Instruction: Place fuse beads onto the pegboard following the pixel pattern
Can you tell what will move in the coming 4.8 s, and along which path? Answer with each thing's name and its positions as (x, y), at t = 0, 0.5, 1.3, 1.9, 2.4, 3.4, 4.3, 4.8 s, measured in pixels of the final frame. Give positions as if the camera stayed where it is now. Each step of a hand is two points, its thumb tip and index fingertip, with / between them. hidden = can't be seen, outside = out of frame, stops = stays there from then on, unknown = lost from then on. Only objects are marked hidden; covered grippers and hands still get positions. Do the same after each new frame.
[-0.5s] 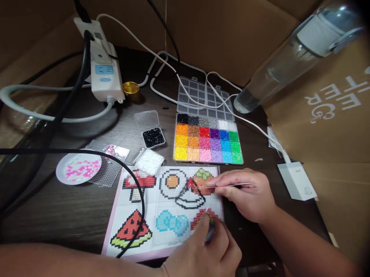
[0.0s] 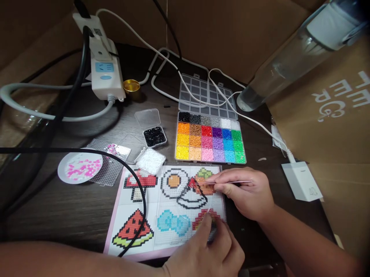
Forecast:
pink tweezers: (225, 182) (225, 183) (225, 181) (227, 179) (223, 177) (227, 181) (238, 198) (245, 194)
left hand: (238, 257)/(231, 236) (241, 259)/(231, 235) (238, 257)/(232, 236) (228, 245)/(228, 233) (235, 252)/(231, 234) (237, 252)/(229, 246) (236, 254)/(228, 246) (236, 258)/(228, 246)
right hand: (212, 184)/(212, 185) (211, 186)/(211, 186) (212, 183)/(212, 184) (216, 179)/(217, 180) (214, 179)/(212, 179) (222, 184)/(216, 182) (227, 204)/(227, 209) (231, 200)/(232, 203)

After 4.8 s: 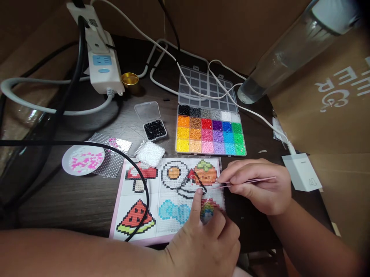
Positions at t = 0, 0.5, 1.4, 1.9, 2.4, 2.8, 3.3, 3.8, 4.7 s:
pink tweezers: (243, 182) (231, 179) (224, 182) (224, 181) (226, 181) (240, 156) (225, 180) (222, 181) (222, 178)
left hand: (235, 243)/(227, 232) (237, 246)/(230, 232) (238, 244)/(232, 231) (238, 246)/(232, 230) (238, 247)/(232, 231) (239, 251)/(233, 230) stops
right hand: (229, 189)/(231, 191) (217, 184)/(217, 183) (209, 185)/(203, 184) (209, 186)/(205, 185) (212, 185)/(208, 184) (246, 154)/(239, 152) (213, 185)/(207, 182) (209, 185)/(203, 182) (208, 179)/(204, 179)

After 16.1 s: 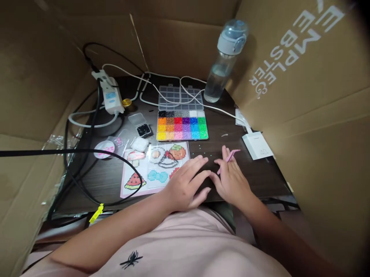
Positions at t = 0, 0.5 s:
left hand: (204, 190)/(210, 175) (185, 219)/(180, 224)
right hand: (210, 174)/(213, 164) (208, 165)/(218, 160)

